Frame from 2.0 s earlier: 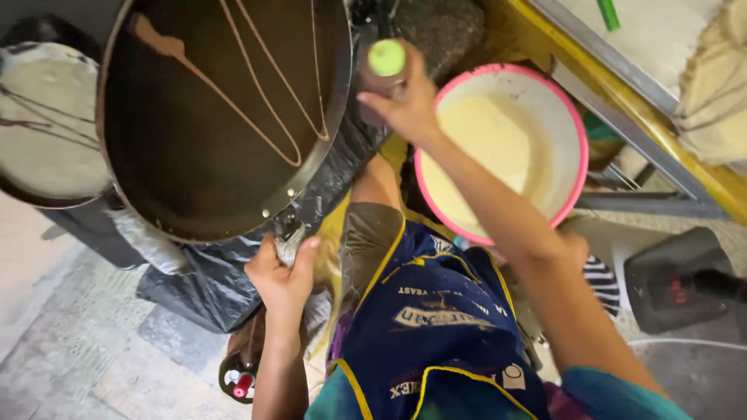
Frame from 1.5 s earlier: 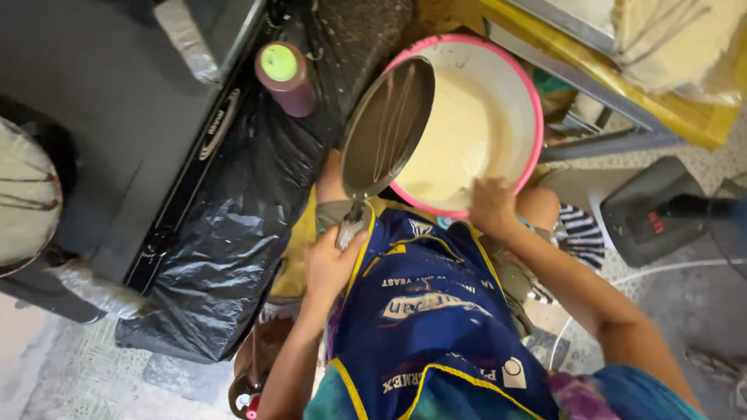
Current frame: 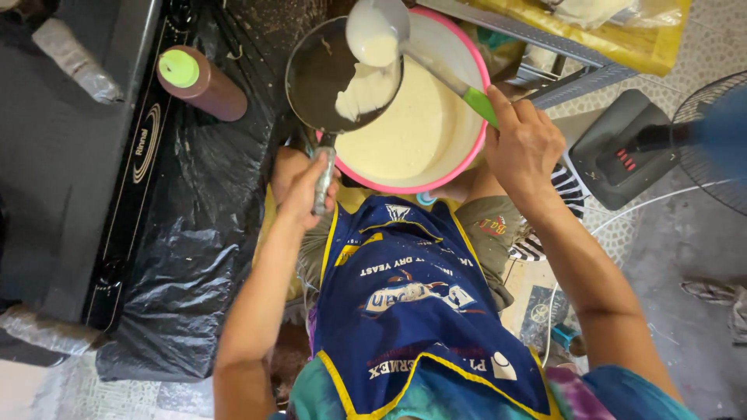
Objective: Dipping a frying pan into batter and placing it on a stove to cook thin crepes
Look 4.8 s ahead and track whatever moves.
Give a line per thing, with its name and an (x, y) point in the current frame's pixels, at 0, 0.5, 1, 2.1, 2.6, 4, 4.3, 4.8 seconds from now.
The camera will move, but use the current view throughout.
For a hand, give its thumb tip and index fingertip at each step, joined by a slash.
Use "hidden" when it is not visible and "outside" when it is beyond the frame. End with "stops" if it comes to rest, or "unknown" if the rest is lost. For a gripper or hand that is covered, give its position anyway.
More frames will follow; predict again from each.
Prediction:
black frying pan with wrapped handle: (342, 76) (374, 58) (415, 114) (427, 90) (403, 97) (357, 81) (385, 94) outside
black frying pan with wrapped handle: (61, 44) (61, 44) (61, 44) (61, 44) (61, 44) (61, 44) (61, 44) outside
ladle with green handle: (430, 68) (428, 101) (441, 104) (431, 102) (478, 89) (428, 171) (435, 172) (447, 174)
left hand: (326, 155)/(338, 174) (369, 145)/(379, 162) (389, 177)/(379, 189) (395, 189)/(387, 198) (379, 180)/(368, 194) (353, 174)/(341, 172) (356, 161)/(354, 164) (231, 106)/(243, 113)
right hand: (497, 121)/(491, 91) (503, 156)/(495, 129) (487, 157)/(493, 133) (507, 152)/(495, 128) (514, 154)/(531, 128) (431, 183)/(441, 160) (143, 113)/(168, 89) outside

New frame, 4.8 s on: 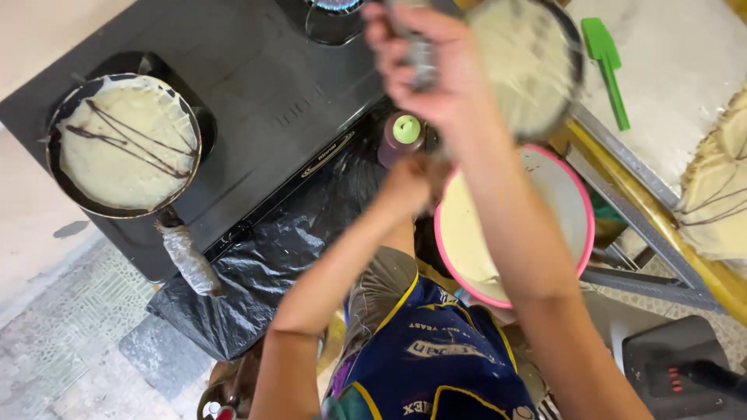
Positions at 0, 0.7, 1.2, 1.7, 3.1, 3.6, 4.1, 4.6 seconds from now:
black frying pan with wrapped handle: (522, 68) outside (375, 60) stops
black frying pan with wrapped handle: (411, 41) (693, 172) outside hidden (507, 246) (528, 253) (291, 141) (470, 196)
chocolate squeeze bottle with green cap: (403, 138) (403, 138) (403, 138) (403, 138) (547, 286) (592, 315) (436, 156) (396, 139)
ladle with green handle: (534, 304) (550, 316) (550, 316) (550, 316) (550, 316) (550, 316) (547, 313) (543, 311)
left hand: (437, 175)/(442, 184) (324, 70)/(331, 90) (424, 279)/(408, 307) (495, 291)/(465, 293) (450, 306)/(436, 310) (468, 307)/(452, 312) (355, 275)/(348, 272) (422, 291)/(397, 292)
right hand: (397, 20)/(375, 21) (700, 303)/(666, 276) (744, 247)/outside outside (532, 303)/(549, 265) (572, 321)/(596, 288) (417, 175)/(450, 136) (499, 288)/(509, 278)

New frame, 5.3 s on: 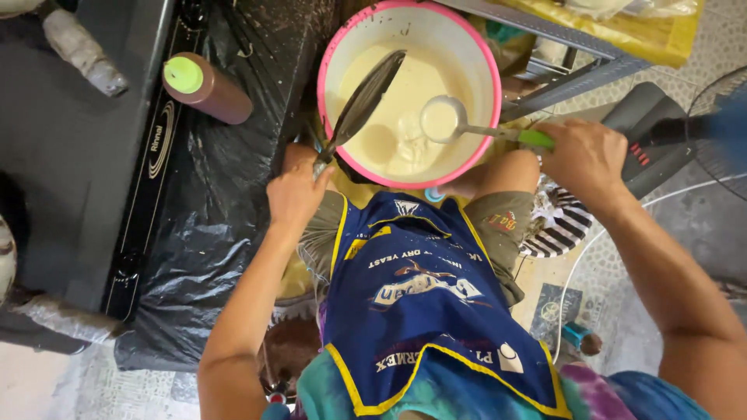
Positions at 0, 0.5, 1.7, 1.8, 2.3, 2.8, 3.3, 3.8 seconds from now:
black frying pan with wrapped handle: (368, 97) (361, 64) (438, 93) (439, 93) (445, 91) (412, 85) (400, 94) (429, 86)
ladle with green handle: (481, 131) (436, 81) (451, 86) (461, 79) (476, 63) (468, 84) (455, 86) (457, 71)
left hand: (333, 169)/(312, 175) (340, 139)/(339, 160) (400, 162)/(388, 180) (396, 170)/(389, 185) (413, 189)/(410, 199) (379, 168)/(375, 179) (363, 167)/(357, 178) (383, 165)/(381, 179)
right hand: (547, 150)/(536, 130) (514, 127)/(502, 100) (507, 143)/(511, 114) (515, 142)/(521, 112) (534, 136)/(533, 102) (508, 144)/(520, 118) (505, 153)/(509, 125) (505, 143)/(505, 116)

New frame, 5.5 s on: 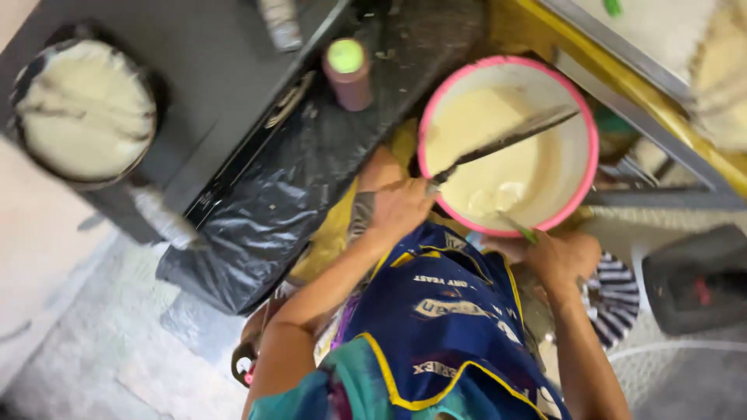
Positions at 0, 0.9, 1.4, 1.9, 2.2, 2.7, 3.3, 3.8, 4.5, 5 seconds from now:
black frying pan with wrapped handle: (511, 138) (255, 76) (42, 131) hidden hidden hidden (132, 133) stops
black frying pan with wrapped handle: (86, 112) outside (365, 28) outside outside (573, 66) (279, 71) (344, 135) (492, 170) (459, 151)
chocolate squeeze bottle with green cap: (348, 73) (348, 73) (348, 73) (348, 73) (348, 73) (348, 73) (401, 86) (453, 97) (568, 202) (510, 183)
ladle with green handle: (516, 226) (534, 244) stops
left hand: (440, 198)/(426, 186) (294, 196)/(303, 203) (142, 193)/(171, 194) (326, 193)/(289, 183) (380, 179)/(341, 165) (442, 193)/(422, 169) (355, 218)/(346, 209) (350, 247)/(343, 261) (439, 245)/(425, 255) (415, 235)/(404, 244)
right hand: (539, 250)/(550, 244) (63, 215)/(69, 223) (468, 189)/(423, 160) (738, 150)/outside (738, 148)/outside outside (384, 143)/(390, 144) (422, 106)/(464, 63) (536, 225)/(572, 189) (484, 195)/(512, 152)

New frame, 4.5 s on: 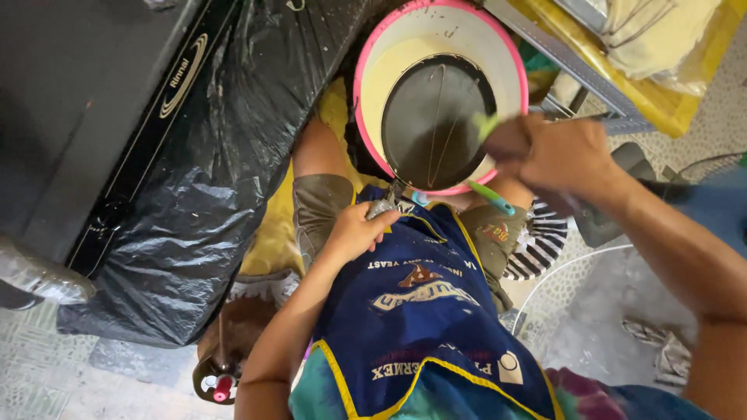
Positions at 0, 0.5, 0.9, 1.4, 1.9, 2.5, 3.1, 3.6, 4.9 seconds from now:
black frying pan with wrapped handle: (439, 123) (402, 107) (360, 71) outside (398, 1) (564, 209) (540, 110) (381, 72) (434, 74)
chocolate squeeze bottle with green cap: (519, 146) (464, 135) (436, 97) (345, 62) (259, 29) stops
ladle with green handle: (490, 196) (490, 196) (490, 196) (490, 196) (490, 196) (490, 196) (490, 196) (490, 196) (518, 116)
green spatula: outside outside outside outside (563, 85) (597, 248) (606, 161) hidden hidden
left hand: (397, 212)/(384, 225) (370, 207)/(360, 218) (348, 196)/(341, 207) (249, 195)/(252, 194) (378, 145)/(373, 155) (500, 246)/(482, 253) (454, 209)/(449, 225) (366, 189)/(357, 205) (391, 142)/(380, 160)
right hand: (492, 175)/(519, 131) (439, 153)/(457, 100) (408, 120)/(434, 66) (259, 68)/outside outside (572, 278)/(572, 273) (568, 204)/(589, 187) unknown

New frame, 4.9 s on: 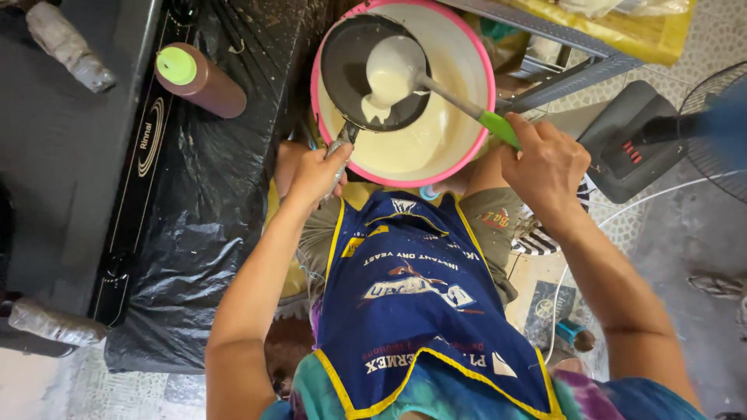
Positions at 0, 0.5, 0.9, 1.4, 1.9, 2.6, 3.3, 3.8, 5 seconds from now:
black frying pan with wrapped handle: (53, 33) (53, 33) (53, 33) (53, 33) (53, 33) (53, 33) (53, 33) (53, 33) outside
black frying pan with wrapped handle: (373, 73) (363, 65) (404, 71) (424, 101) (432, 95) (378, 95) (405, 107) (392, 82) outside
ladle with green handle: (441, 93) (432, 70) (431, 105) (460, 89) (457, 84) (472, 98) (448, 159) (438, 165) (415, 151)
left hand: (349, 146)/(346, 165) (363, 164)/(371, 179) (384, 139)/(387, 162) (391, 176)/(382, 190) (397, 187)/(393, 198) (358, 175)/(339, 193) (331, 172)/(325, 157) (345, 170)/(331, 165) (63, 26)/(104, 43)
right hand: (513, 144)/(510, 117) (506, 135)/(505, 104) (491, 159)/(495, 135) (501, 151)/(509, 129) (503, 152)/(511, 127) (505, 157)/(514, 138) (461, 180)/(463, 166) (436, 177)/(447, 147) (460, 36)/(412, 24)

